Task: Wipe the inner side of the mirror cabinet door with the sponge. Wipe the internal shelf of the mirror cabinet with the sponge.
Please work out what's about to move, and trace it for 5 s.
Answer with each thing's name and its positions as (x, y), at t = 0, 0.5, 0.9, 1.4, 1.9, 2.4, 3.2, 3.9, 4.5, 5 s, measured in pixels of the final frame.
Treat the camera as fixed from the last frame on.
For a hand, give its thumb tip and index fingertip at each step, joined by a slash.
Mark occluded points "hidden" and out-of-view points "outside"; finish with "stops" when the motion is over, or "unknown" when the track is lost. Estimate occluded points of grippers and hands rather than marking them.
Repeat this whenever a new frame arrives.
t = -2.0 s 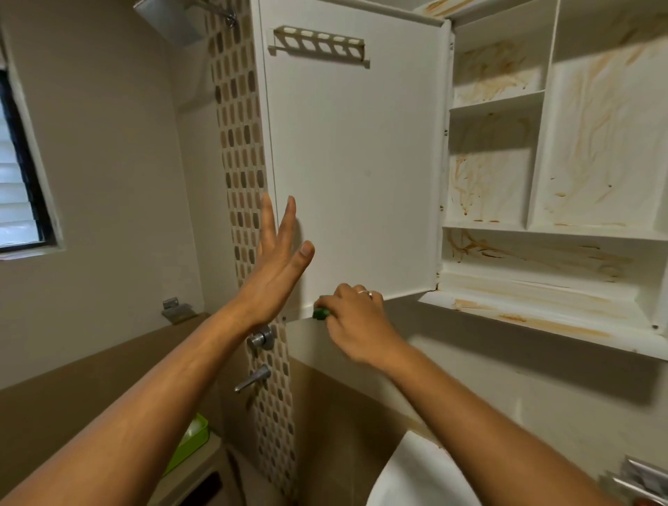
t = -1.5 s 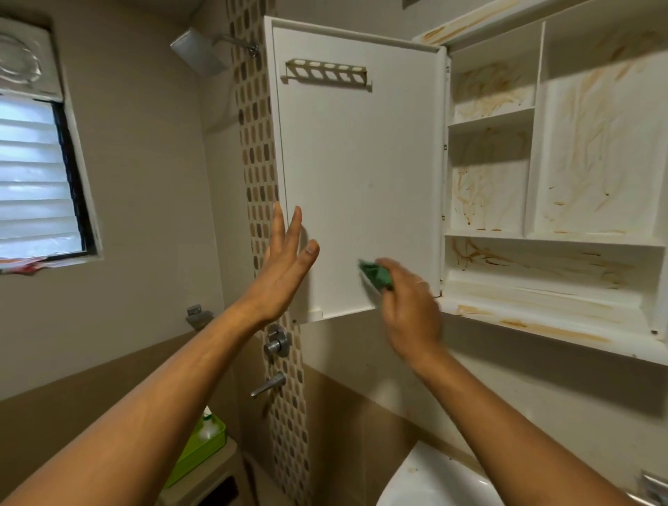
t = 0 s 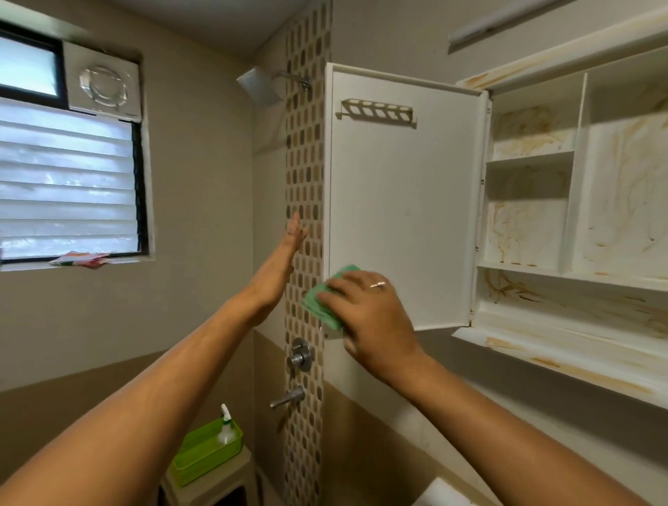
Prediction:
green sponge cloth: (327, 299) (319, 258) (320, 115) (392, 78) (489, 87) (589, 81) (546, 98) (506, 115) (525, 117) (507, 117)
white mirror cabinet door: (402, 200) (402, 200) (402, 200) (390, 199) (381, 207) (384, 204) (380, 183) (378, 170) (384, 174) (388, 172)
left hand: (295, 221)/(306, 208) (218, 177)/(232, 173) (228, 77)/(242, 84) (331, 8)/(329, 20) (367, 56)/(362, 47) (479, 65)/(470, 69) (465, 108)/(465, 100) (477, 102)/(471, 93) (476, 104)/(474, 93) (479, 103)/(481, 80)
right hand: (335, 314)/(319, 295) (329, 272)/(321, 271) (331, 122)/(319, 126) (406, 95)/(388, 72) (509, 87)/(498, 78) (611, 61)/(622, 61) (543, 121)/(546, 105) (508, 134)/(502, 134) (532, 132)/(531, 120) (520, 129)/(520, 120)

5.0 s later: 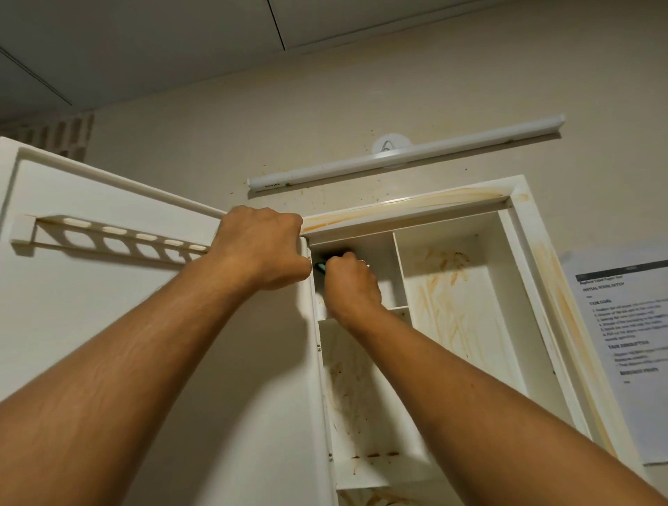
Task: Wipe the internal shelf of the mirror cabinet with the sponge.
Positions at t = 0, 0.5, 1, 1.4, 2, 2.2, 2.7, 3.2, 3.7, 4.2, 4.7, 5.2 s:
green sponge cloth: (325, 266) (326, 273) (323, 270) (320, 273) (337, 259) (320, 273) (334, 266) (360, 297) (324, 294) (351, 292) (352, 302) (330, 303)
white mirror cabinet door: (167, 360) (165, 358) (164, 355) (163, 356) (163, 364) (162, 357) (164, 353) (160, 363) (152, 365) (144, 359) (139, 371) (139, 370)
left hand: (304, 248)/(300, 224) (305, 246)/(301, 220) (305, 246)/(301, 218) (307, 248)/(301, 223) (302, 251)/(297, 230) (304, 250)/(299, 226) (306, 248)/(301, 218) (302, 249)/(295, 228) (304, 251)/(293, 233) (305, 248)/(293, 232) (304, 249)/(293, 235) (311, 253)/(293, 238)
right hand: (341, 279)/(337, 270) (339, 279)/(331, 267) (343, 278)/(337, 267) (336, 282)/(327, 276) (352, 269)/(350, 255) (330, 291)/(326, 287) (345, 279)/(340, 272) (363, 281)/(362, 275) (333, 294)/(330, 295) (368, 285)/(366, 279) (372, 302)/(367, 305) (340, 309)/(342, 310)

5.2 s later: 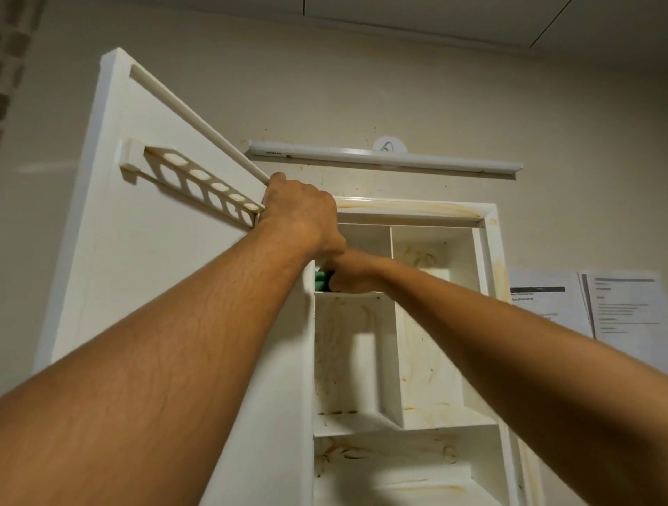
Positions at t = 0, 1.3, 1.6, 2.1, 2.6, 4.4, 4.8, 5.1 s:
green sponge cloth: (323, 279) (347, 281) (353, 282) (361, 268) (382, 280) (349, 236) (332, 236) (321, 234)
white mirror cabinet door: (198, 313) (199, 312) (194, 309) (210, 309) (212, 316) (191, 310) (189, 314) (175, 309)
left hand: (332, 232)/(313, 214) (331, 228)/(314, 211) (330, 228)/(313, 213) (328, 228)/(311, 217) (325, 224)/(312, 220) (325, 217)/(322, 199) (324, 215)/(322, 190) (322, 218)/(321, 197)
right hand: (332, 286)/(331, 287) (358, 280)/(349, 280) (373, 273)/(363, 281) (357, 258)/(342, 253) (382, 262)/(384, 265) (360, 229)/(359, 230) (342, 232)/(338, 220) (336, 232)/(328, 225)

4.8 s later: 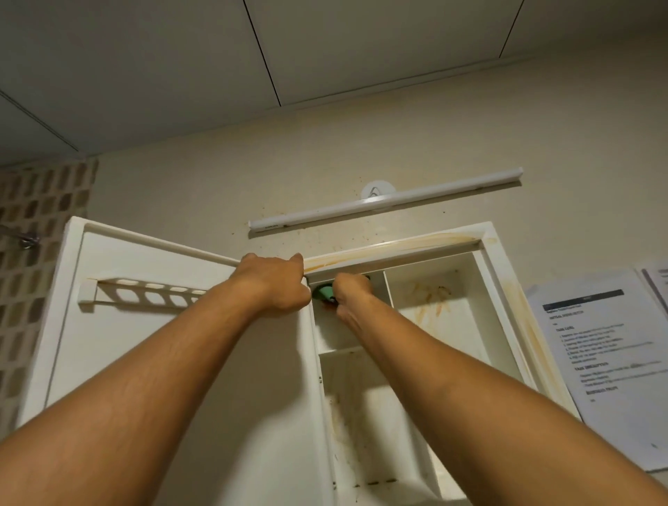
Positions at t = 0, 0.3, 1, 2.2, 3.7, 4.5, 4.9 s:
green sponge cloth: (327, 293) (316, 294) (316, 306) (320, 308) (326, 340) (341, 315) (325, 337)
white mirror cabinet door: (188, 402) (175, 400) (172, 394) (174, 401) (169, 396) (181, 392) (186, 401)
left hand: (301, 280)/(301, 255) (301, 283)/(302, 262) (312, 289)/(308, 248) (313, 303)/(306, 262) (316, 300)/(301, 269) (311, 294)/(302, 271) (309, 295)/(301, 272)
right hand: (335, 288)/(329, 277) (330, 288)/(321, 283) (326, 322)/(318, 315) (320, 312)/(313, 305) (340, 335)/(328, 337) (351, 312)/(348, 307) (336, 340)/(329, 344)

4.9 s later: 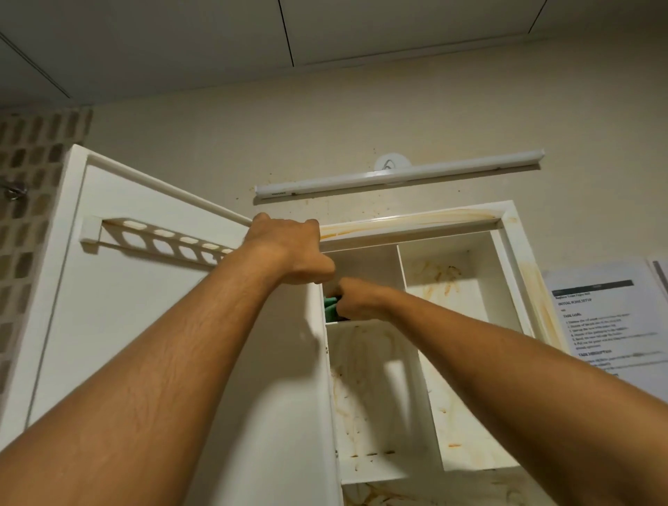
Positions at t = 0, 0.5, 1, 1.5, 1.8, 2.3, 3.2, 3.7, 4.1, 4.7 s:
green sponge cloth: (332, 309) (336, 309) (476, 263) (431, 273) (421, 265) (445, 269) (440, 322) (448, 413) (423, 339) (441, 344)
white mirror cabinet door: (193, 360) (192, 358) (197, 380) (249, 342) stops
left hand: (323, 262)/(315, 238) (321, 262)/(316, 235) (328, 277)/(334, 263) (405, 278)/(402, 268) (396, 286)/(395, 263) (403, 295)/(397, 264) (404, 290)/(396, 264) (407, 300)/(393, 269) stops
right hand: (343, 312)/(336, 316) (348, 313)/(343, 319) (483, 254)/(477, 245) (450, 279)/(443, 258) (426, 277)/(427, 265) (455, 283)/(460, 264) (453, 322)/(444, 305) (448, 414)/(441, 397) (434, 362)/(419, 340) (461, 351)/(453, 341)

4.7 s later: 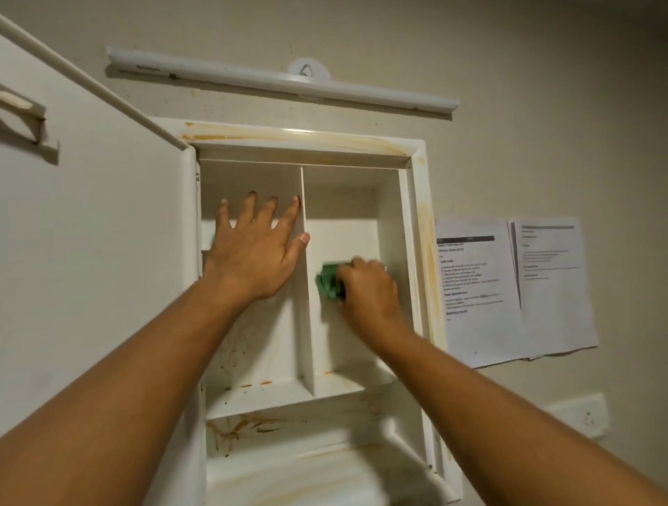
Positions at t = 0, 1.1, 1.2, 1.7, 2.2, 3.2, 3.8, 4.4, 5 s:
green sponge cloth: (333, 281) (340, 230) (331, 272) (359, 367) (337, 371) (327, 383) (364, 373) (362, 372) (344, 347)
left hand: (304, 231)/(294, 194) (313, 262)/(296, 209) (314, 263)/(297, 210) (314, 262)/(297, 212) (315, 263)/(298, 213) (316, 267)/(297, 213) stops
right hand: (350, 288)/(344, 278) (365, 241)/(347, 232) (349, 287)/(328, 272) (370, 361)/(378, 360) (346, 365)/(349, 364) (343, 388)/(323, 385) (386, 371)/(361, 369) (386, 369)/(371, 370) (351, 330)/(342, 323)

